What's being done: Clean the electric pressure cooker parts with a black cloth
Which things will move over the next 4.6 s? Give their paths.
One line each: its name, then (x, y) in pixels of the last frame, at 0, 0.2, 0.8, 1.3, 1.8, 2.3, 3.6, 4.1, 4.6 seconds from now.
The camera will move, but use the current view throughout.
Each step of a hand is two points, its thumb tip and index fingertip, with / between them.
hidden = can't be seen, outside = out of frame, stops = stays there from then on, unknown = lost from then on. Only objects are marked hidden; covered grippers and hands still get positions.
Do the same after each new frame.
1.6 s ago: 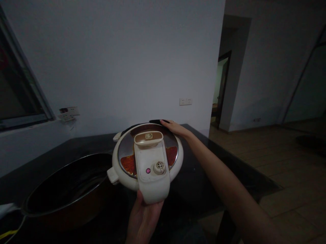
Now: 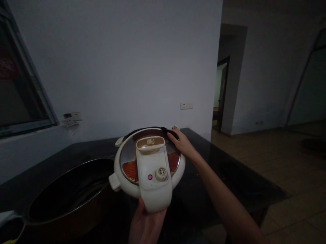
black cloth: (171, 133) (170, 132) (174, 170) (168, 139) (168, 161) (152, 163) (165, 195) (149, 177) (161, 196)
left hand: (143, 193)/(152, 178) (143, 194)/(150, 179) (141, 192)/(152, 178) (143, 193)/(153, 179) (141, 193)/(149, 177) (144, 193)/(146, 178) (144, 200)/(154, 190) (149, 201)/(153, 181) (140, 198)/(156, 185)
right hand: (167, 134)/(165, 131) (167, 134)/(163, 129) (169, 185)/(167, 165) (162, 151)/(154, 139) (168, 175)/(158, 161) (146, 176)/(137, 165) (157, 215)/(151, 193) (129, 193)/(128, 174) (156, 214)/(144, 194)

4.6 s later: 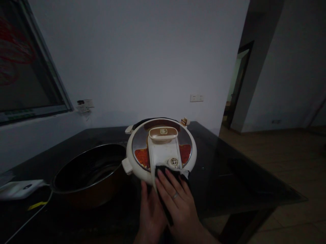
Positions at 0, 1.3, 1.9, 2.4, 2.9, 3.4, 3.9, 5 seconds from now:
black cloth: (171, 183) (170, 160) (189, 127) (170, 123) (142, 146) (172, 160) (177, 125) (210, 143)
left hand: (150, 182)/(165, 173) (155, 180)/(159, 165) (155, 183)/(159, 168) (156, 182)/(160, 171) (156, 181)/(161, 164) (155, 181)/(161, 171) (154, 182)/(161, 171) (155, 182)/(161, 164)
right hand: (165, 199)/(154, 180) (175, 171)/(165, 159) (198, 120)/(192, 116) (163, 120)/(159, 124) (139, 147)/(143, 146) (173, 144)/(169, 151) (178, 114)/(172, 114) (214, 140)/(217, 128)

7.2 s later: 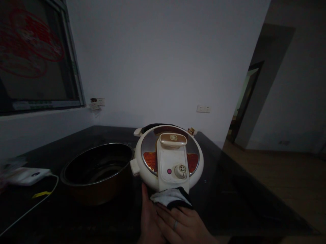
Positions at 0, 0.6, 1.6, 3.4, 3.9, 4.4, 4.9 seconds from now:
white and steel pressure cooker lid: (169, 159) (170, 160) (170, 160) (194, 169) (224, 174) (266, 180) (238, 189)
black cloth: (172, 200) (202, 188) (204, 207) stops
right hand: (166, 228)/(154, 218) (203, 214)/(193, 200) (209, 191)/(210, 178) (208, 111)/(206, 124) unknown

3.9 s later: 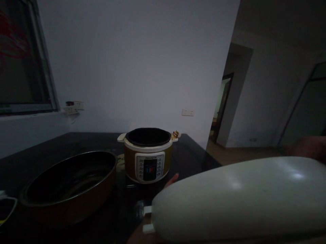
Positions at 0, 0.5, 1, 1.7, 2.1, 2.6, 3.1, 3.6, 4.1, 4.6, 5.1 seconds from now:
white and steel pressure cooker lid: (201, 173) (229, 174) (209, 185) (206, 174) (207, 174) (205, 171) (202, 168) (200, 164) stops

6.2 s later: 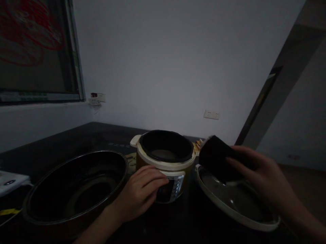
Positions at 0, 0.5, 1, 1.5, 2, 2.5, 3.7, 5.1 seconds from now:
black cloth: (223, 161) (177, 153) (164, 155) (152, 152) (171, 158) (165, 160) (166, 142) (182, 157)
left hand: (153, 187)/(168, 182) (151, 180)/(162, 167) (147, 177)/(158, 164) (143, 174)/(145, 157) (147, 175)/(158, 158) (148, 175)/(157, 158) (152, 168)/(159, 154) (153, 168)/(159, 157)
right hand: (223, 160)/(220, 152) (179, 150)/(174, 157) (171, 164)/(158, 152) (150, 162)/(142, 149) (171, 156)/(168, 164) (152, 154)/(150, 164) (170, 147)/(166, 152) (182, 157)/(180, 163)

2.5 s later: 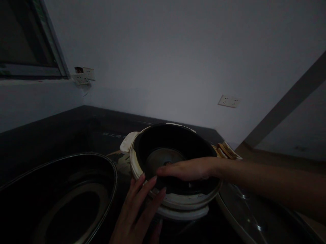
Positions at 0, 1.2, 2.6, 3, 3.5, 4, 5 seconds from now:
black cloth: (176, 184) (173, 140) (202, 175) (192, 139) (163, 128) (164, 140) (168, 187)
left hand: (147, 211)/(164, 193) (153, 203)/(168, 183) (155, 204)/(166, 186) (153, 202)/(167, 184) (151, 197)/(165, 184) (155, 204)/(165, 186) (156, 203)/(142, 176)
right hand: (154, 174)/(151, 185) (178, 147)/(173, 152) (201, 176)/(196, 183) (196, 147)/(189, 150) (170, 136)/(161, 140) unknown

